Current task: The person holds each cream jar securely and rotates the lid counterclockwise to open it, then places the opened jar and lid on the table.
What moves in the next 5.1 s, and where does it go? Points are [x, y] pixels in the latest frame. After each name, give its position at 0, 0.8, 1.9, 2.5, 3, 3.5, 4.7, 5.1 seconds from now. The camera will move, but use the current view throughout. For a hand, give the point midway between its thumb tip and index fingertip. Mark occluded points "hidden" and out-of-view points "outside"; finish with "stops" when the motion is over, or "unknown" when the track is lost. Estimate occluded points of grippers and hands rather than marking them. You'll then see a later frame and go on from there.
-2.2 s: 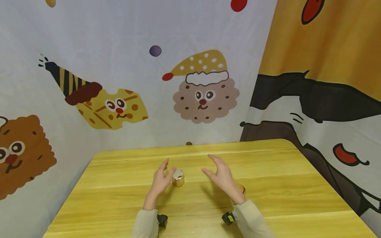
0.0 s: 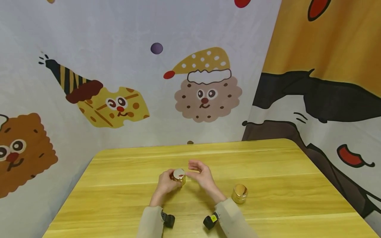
gold cream jar: [180, 179] [186, 167] [197, 154] [203, 155] [203, 156] stops
gold lid with white lining: [179, 174] [185, 161] [199, 147] [206, 145] [207, 146] [205, 148] stops
left hand: [181, 180] [188, 168] [202, 156] [208, 155] [209, 157] [207, 157] [207, 158] [206, 160]
right hand: [188, 168] [196, 155] [206, 145] [206, 146] [205, 148] stops

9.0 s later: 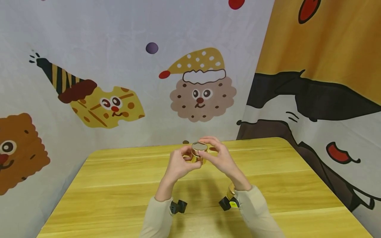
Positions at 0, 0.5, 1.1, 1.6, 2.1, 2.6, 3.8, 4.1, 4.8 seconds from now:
gold cream jar: [196, 157] [196, 155] [189, 155] [177, 157] [166, 159] [160, 161] stops
gold lid with white lining: [199, 147] [202, 144] [215, 145] [227, 146] [241, 146] [253, 147] [269, 156] stops
left hand: [201, 159] [200, 157] [190, 159] [178, 160] [168, 162] [163, 164] stops
right hand: [200, 147] [203, 145] [215, 146] [228, 147] [241, 147] [254, 150] [269, 157] stops

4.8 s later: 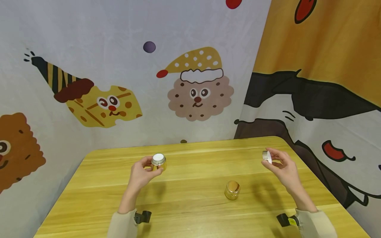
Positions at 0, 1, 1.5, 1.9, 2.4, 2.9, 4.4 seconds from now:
gold lid with white lining: [267, 157] [267, 164] [265, 168] [264, 174] [261, 182] [260, 188] [261, 190]
right hand: [267, 157] [264, 164] [262, 167] [261, 173] [259, 182] [258, 189] [258, 193]

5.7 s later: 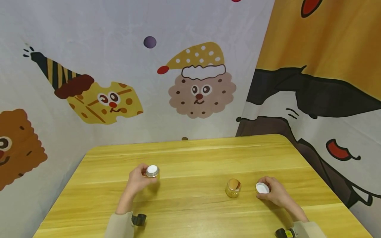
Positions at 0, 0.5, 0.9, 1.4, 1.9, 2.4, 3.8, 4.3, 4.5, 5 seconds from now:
gold cream jar: [152, 173] [152, 178] [152, 180] [153, 181] stops
left hand: [154, 176] [152, 182] [153, 184] [153, 184] [153, 186] [160, 177] [205, 177] [221, 182] [223, 184] [230, 187]

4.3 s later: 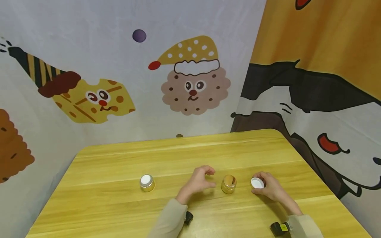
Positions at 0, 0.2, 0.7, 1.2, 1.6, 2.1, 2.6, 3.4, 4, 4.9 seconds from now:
gold cream jar with lid: [229, 184] [229, 184] [229, 184] [229, 184] [228, 183] [227, 182] [224, 177] [212, 161] [201, 151] [191, 140]
left hand: [216, 180] [218, 181] [225, 184] [227, 186] [229, 186] [228, 186] [226, 182] [213, 165] [202, 155] [191, 144]

